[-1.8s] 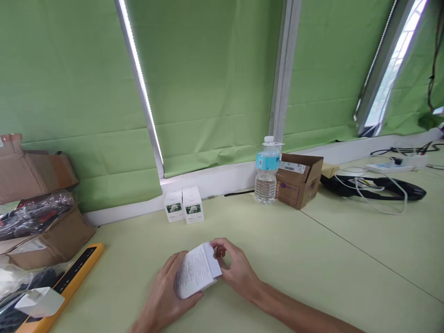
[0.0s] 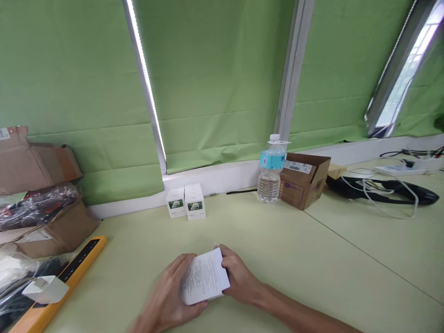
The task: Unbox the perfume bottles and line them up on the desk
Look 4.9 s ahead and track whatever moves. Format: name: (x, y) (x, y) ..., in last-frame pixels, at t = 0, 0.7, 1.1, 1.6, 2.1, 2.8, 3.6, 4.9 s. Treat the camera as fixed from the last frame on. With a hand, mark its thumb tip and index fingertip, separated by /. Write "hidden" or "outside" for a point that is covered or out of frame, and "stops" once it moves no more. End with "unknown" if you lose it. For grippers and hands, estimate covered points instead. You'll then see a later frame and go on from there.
white perfume carton: (203, 278) (197, 269) (195, 267) (192, 266) (192, 280) (179, 271) (130, 277) (130, 277)
white paper insert: (221, 268) (215, 258) (215, 255) (214, 248) (207, 268) (196, 259) (158, 242) (158, 242)
round glass perfume bottle: hidden hidden hidden hidden hidden (214, 253) (214, 283) (206, 280)
gold perfume cap: hidden (223, 254) (225, 248) (229, 237) (222, 254) (231, 238) (223, 266) (223, 266)
left hand: (199, 301)/(201, 262) (197, 291)/(195, 251) (196, 290)/(193, 250) (194, 285)/(190, 247) (209, 297)/(206, 250) (193, 283)/(190, 246) (218, 316)/(206, 256) (208, 287)/(204, 271)
right hand: (214, 281)/(221, 287) (217, 260)/(221, 264) (220, 257)/(226, 258) (226, 245)/(231, 247) (218, 264)/(227, 264) (225, 243)/(226, 246) (225, 271)/(234, 276) (227, 271)/(223, 268)

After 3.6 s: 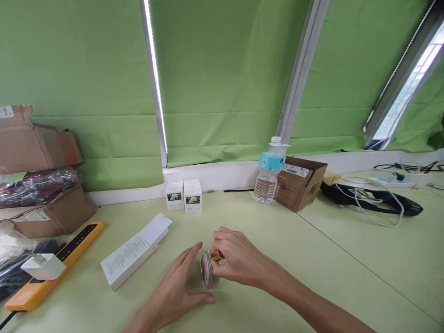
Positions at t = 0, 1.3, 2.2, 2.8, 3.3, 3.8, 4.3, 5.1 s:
round glass perfume bottle: (207, 270) (200, 268) (195, 271) (196, 267) (198, 266) stops
left hand: (209, 300)/(201, 246) (201, 275)/(198, 260) (202, 274)/(200, 265) (201, 271)/(199, 263) (203, 270)/(200, 264) (204, 270)/(200, 266) (204, 272)/(199, 269) (204, 274)/(198, 272)
right hand: (218, 260)/(228, 264) (221, 261)/(217, 258) (198, 258)/(197, 262) (202, 259)/(200, 265) (205, 259)/(202, 267) (202, 259)/(201, 266) (205, 259)/(202, 268) (209, 259)/(207, 273)

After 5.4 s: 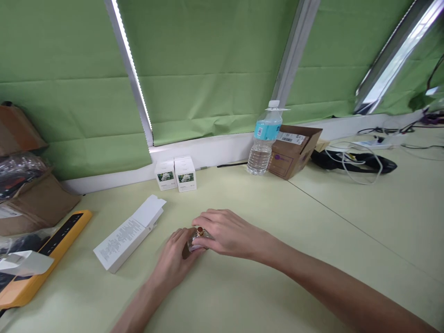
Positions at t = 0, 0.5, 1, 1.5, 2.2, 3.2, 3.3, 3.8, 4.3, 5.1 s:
round glass perfume bottle: (196, 242) (198, 243) (197, 237) (197, 238) (198, 237) (197, 237) (197, 238) (194, 234) (224, 188) (228, 181)
small gold spray nozzle: (200, 230) (212, 219) (223, 210) (224, 227) hidden (226, 230) stops
left hand: (203, 246)/(199, 243) (203, 247)/(198, 245) (200, 244)/(198, 234) (200, 245)/(196, 230) (199, 244)/(197, 234) (199, 244)/(197, 235) (199, 244)/(197, 234) (196, 241)/(189, 225) (195, 240)/(189, 227) (196, 244)/(192, 230)
right hand: (196, 241)/(198, 236) (198, 236)/(199, 244) (226, 214)/(222, 215) (231, 231)/(225, 231) (233, 227)/(229, 219) (233, 236)/(228, 232) (232, 233)/(226, 227) (202, 235)/(195, 228) (227, 188)/(222, 186) (228, 234)/(221, 218)

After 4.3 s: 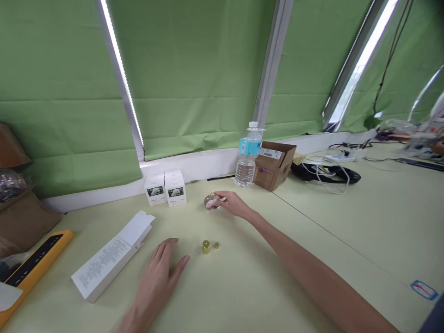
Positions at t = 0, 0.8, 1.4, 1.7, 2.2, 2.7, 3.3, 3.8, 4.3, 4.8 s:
gold perfume cap: (206, 247) (206, 247) (214, 205) stops
small gold spray nozzle: (216, 245) (216, 245) (216, 245) (216, 245) (217, 235) (223, 205) (225, 204) (219, 205) stops
right hand: (215, 201)/(211, 200) (215, 248)/(209, 232) (217, 207)/(212, 203) (218, 208)/(215, 204) (220, 239)/(219, 236) (222, 206)/(223, 203) (225, 205)/(225, 202) (220, 207)/(220, 207) (220, 206)/(217, 206) (221, 196)/(220, 202)

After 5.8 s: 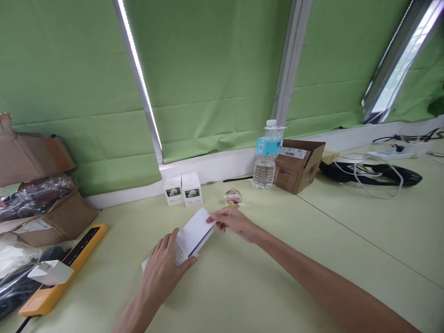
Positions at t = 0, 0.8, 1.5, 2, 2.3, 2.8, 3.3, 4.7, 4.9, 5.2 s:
white perfume carton: (166, 257) (174, 274) (174, 274) (174, 274) (174, 274) (174, 274) (177, 244) (125, 194) stops
white paper insert: (195, 232) (187, 229) (176, 228) (162, 214) (117, 234) (110, 247) stops
left hand: (190, 257)/(179, 231) (176, 231)/(179, 245) (159, 225)/(146, 215) (156, 228)/(146, 210) (111, 245)/(106, 233) (104, 251)/(90, 267) (170, 251)/(171, 236) (135, 201)/(129, 201) (135, 199)/(130, 199) (141, 193)/(134, 192)
right hand: (212, 214)/(210, 222) (210, 214)/(204, 203) (202, 227)/(199, 227) (201, 227)/(196, 219) (202, 231)/(198, 232) (191, 258)/(188, 268) (190, 242)/(191, 260) (199, 246)/(192, 251) (201, 244)/(193, 248) (201, 244)/(193, 247)

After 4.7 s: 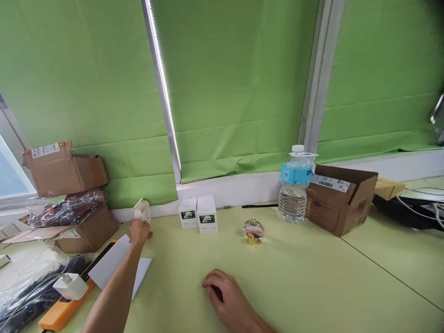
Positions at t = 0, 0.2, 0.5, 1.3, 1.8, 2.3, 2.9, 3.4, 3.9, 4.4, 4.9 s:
white perfume carton: (207, 219) (207, 219) (207, 219) (209, 229) (207, 282) (203, 274) (213, 287) (215, 283) (209, 283) (209, 281) (210, 285)
left hand: (150, 220)/(145, 219) (151, 218)/(146, 217) (157, 214)/(151, 211) (206, 238)/(209, 229) (215, 288)/(205, 254) (212, 290)/(199, 253) (224, 307)/(213, 264) (219, 304)/(207, 263) (218, 298)/(204, 260) (217, 300)/(203, 259) (218, 303)/(209, 261)
right hand: (210, 289)/(201, 293) (211, 286)/(202, 289) (212, 285)/(203, 288) (214, 281)/(206, 281) (221, 266)/(211, 258) (212, 267)/(204, 261) (222, 293)/(217, 290) (226, 278)/(224, 282) (213, 275)/(207, 260) (217, 280)/(214, 294) (224, 287)/(216, 290)

